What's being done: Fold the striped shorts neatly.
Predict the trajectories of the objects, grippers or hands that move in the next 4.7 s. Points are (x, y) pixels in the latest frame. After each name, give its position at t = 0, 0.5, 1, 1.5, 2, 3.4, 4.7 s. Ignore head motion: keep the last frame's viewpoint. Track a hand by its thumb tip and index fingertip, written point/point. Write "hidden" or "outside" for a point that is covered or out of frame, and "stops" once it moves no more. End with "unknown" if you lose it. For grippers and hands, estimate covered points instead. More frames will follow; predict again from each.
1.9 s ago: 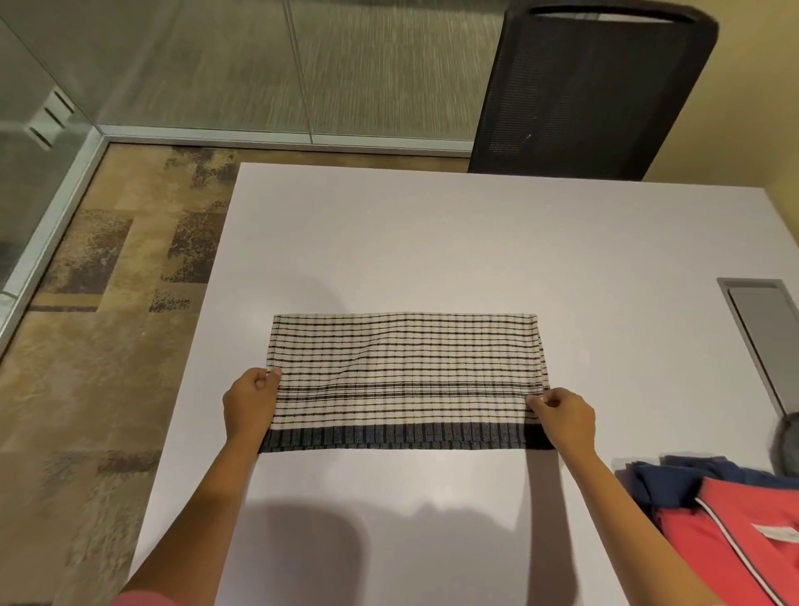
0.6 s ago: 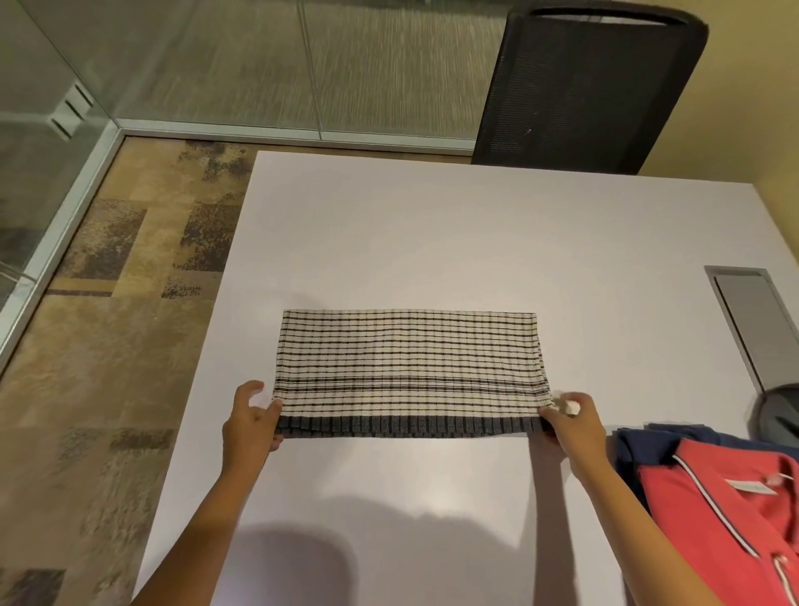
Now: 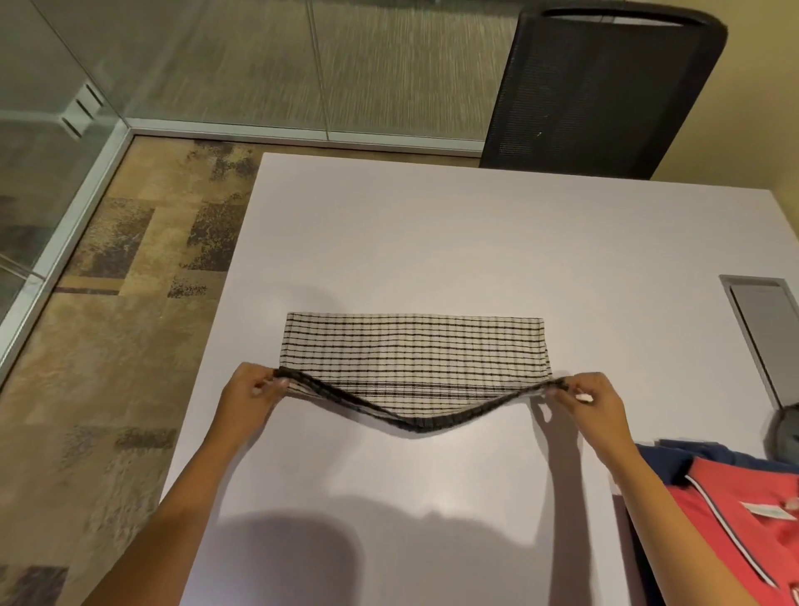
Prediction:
black and white striped cloth (shorts): (416, 369) (417, 343) (413, 341) (411, 368) (412, 371) (416, 379) (430, 387)
left hand: (281, 377)/(282, 371) (288, 323)/(296, 328) (286, 324)/(293, 329) (283, 359)/(269, 344) (396, 378)/(393, 355) (306, 395)/(279, 375) (421, 372)/(405, 362)
right hand: (554, 389)/(553, 383) (537, 335)/(542, 345) (536, 328)/(537, 330) (537, 361)/(547, 360) (416, 383)/(411, 364) (444, 406)/(462, 376) (433, 413)/(439, 406)

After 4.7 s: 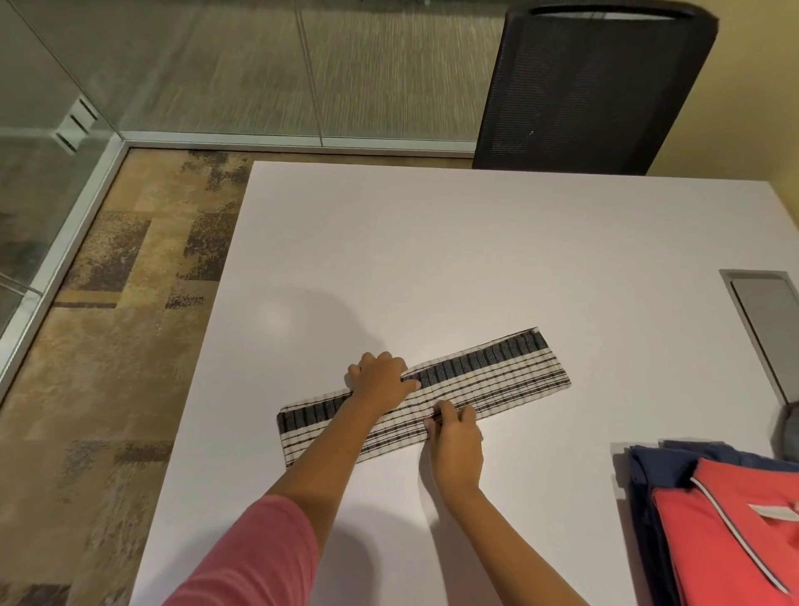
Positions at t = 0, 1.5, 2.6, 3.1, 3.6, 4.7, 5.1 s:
black and white striped cloth (shorts): (427, 395) (428, 433) (466, 460) (424, 433) (400, 387) (411, 449) (366, 433)
left hand: (418, 380)/(402, 370) (406, 383)/(405, 354) (478, 425)/(499, 321) (428, 351)/(425, 348) (261, 264)/(265, 260) (439, 322)/(437, 311) (421, 294)/(427, 276)
right hand: (432, 421)/(437, 414) (480, 407)/(499, 351) (497, 396)/(468, 338) (506, 292)/(493, 272) (515, 258)/(495, 224) (446, 301)/(451, 238) (419, 363)/(433, 317)

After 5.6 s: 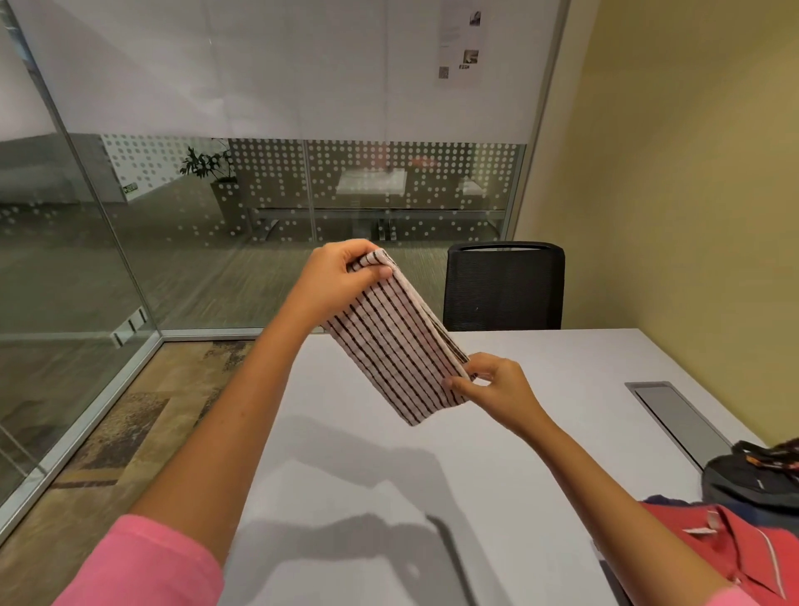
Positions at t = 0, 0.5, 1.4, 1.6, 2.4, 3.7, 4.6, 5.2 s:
black and white striped cloth (shorts): (397, 340) (424, 359) (513, 446) (567, 485) outside outside (591, 533) (559, 531)
stack of folded clothes with red polo shirt: (722, 552) (722, 552) (722, 552) (722, 552) (722, 552) outside (640, 513) (589, 504)
left hand: (387, 268)/(390, 265) (367, 309)/(369, 302) (451, 375)/(456, 359) (503, 410)/(505, 396) (740, 509)/(733, 488) (793, 603)/(736, 579) (595, 534)/(590, 499) (589, 562)/(568, 516)
right hand: (447, 379)/(447, 377) (494, 330)/(497, 336) (579, 453)/(584, 446) (648, 495)/(648, 490) outside (775, 596)/outside (635, 551)/(644, 572) (598, 542)/(607, 540)

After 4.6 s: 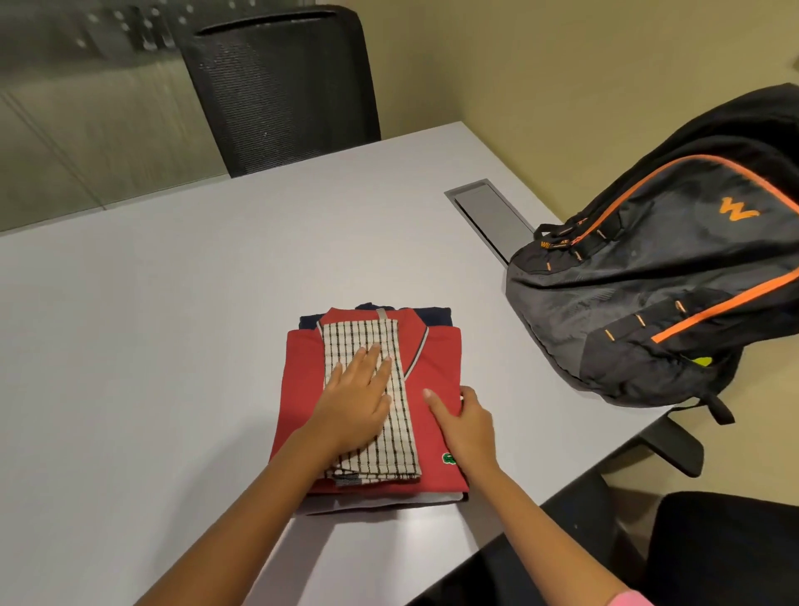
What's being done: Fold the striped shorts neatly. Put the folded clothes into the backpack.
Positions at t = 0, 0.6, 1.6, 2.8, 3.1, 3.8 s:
black and white striped cloth (shorts): (371, 400) (291, 412) outside outside stops
stack of folded clothes with red polo shirt: (375, 406) (348, 410) (4, 458) (80, 355) stops
black backpack with orange trim: (680, 256) (680, 256) (680, 256) (680, 256) (680, 256) (649, 282)
left hand: (388, 387)/(386, 348) (382, 417)/(365, 375) (41, 445)/(32, 397) (234, 355)/(236, 328) (442, 299)/(453, 275) (676, 176)/(661, 157)
right hand: (424, 389)/(441, 394) (392, 393)/(409, 377) (73, 412)/(106, 388) (365, 347)/(364, 337) (620, 268)/(620, 253) outside

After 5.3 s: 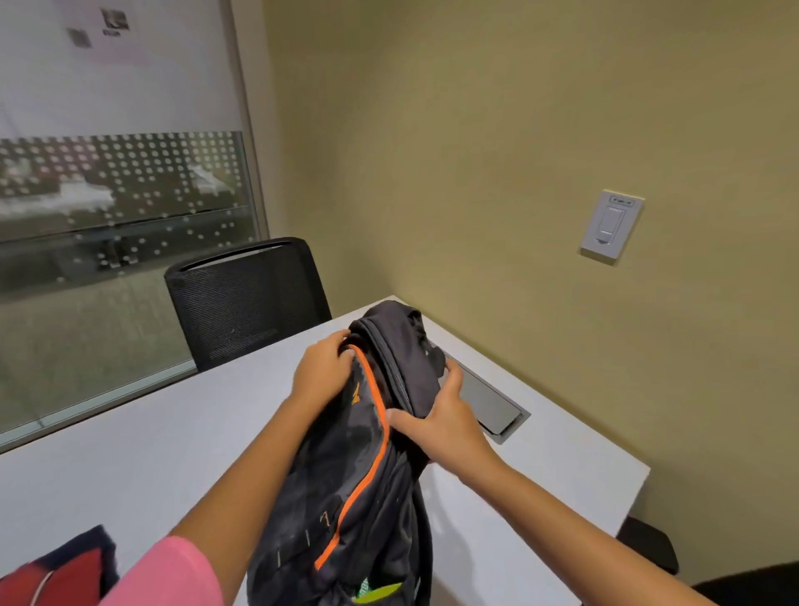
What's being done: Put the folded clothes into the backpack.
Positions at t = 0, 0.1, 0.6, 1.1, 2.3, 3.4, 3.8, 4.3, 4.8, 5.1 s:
black backpack with orange trim: (353, 469) (352, 478) (349, 497) (318, 502) outside outside outside outside outside outside
left hand: (354, 350)/(353, 334) (375, 353)/(368, 343) (390, 370)/(382, 372) (319, 364)/(325, 369) outside (360, 589)/outside outside outside outside outside
right hand: (386, 402)/(432, 358) (397, 378)/(431, 357) (398, 419)/(400, 401) (404, 390)/(425, 351) outside outside outside outside outside outside

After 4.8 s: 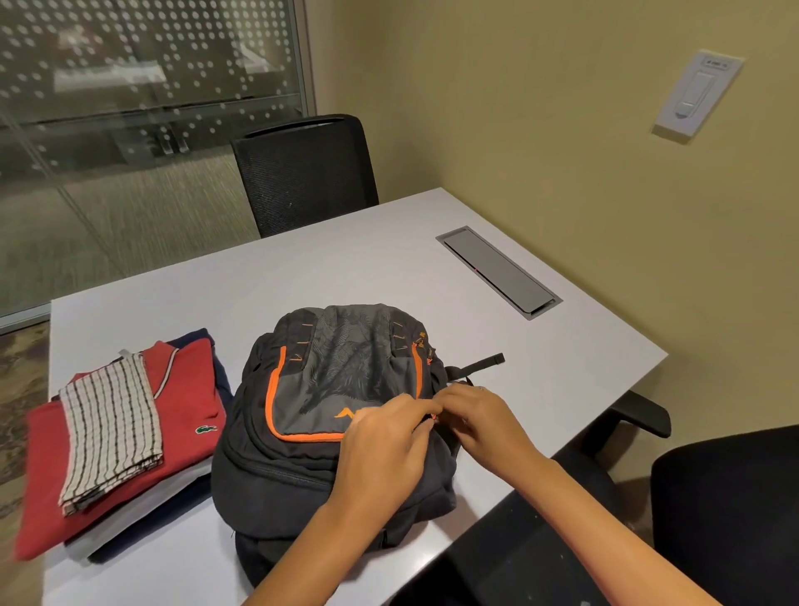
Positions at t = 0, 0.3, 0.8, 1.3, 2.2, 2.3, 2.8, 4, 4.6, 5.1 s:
black backpack with orange trim: (337, 425) (344, 412) (338, 417) (326, 423) (359, 397) (360, 396) (354, 399) (392, 372) (392, 392) (397, 379)
left hand: (426, 420)/(439, 411) (349, 442)/(362, 425) (268, 443)/(283, 437) (277, 456)/(283, 451) (268, 405)/(272, 404) (278, 387)/(283, 382) (375, 378)/(366, 388) (347, 271)/(333, 233) (329, 349)/(328, 334) (336, 330)/(331, 332)
right hand: (438, 417)/(423, 411) (444, 403)/(431, 399) (446, 406)/(423, 404) (314, 459)/(323, 453) (427, 392)/(424, 389) (426, 386)/(426, 382) (434, 392)/(432, 380) (398, 346)/(371, 267) (405, 359)/(371, 305) (398, 322)/(387, 305)

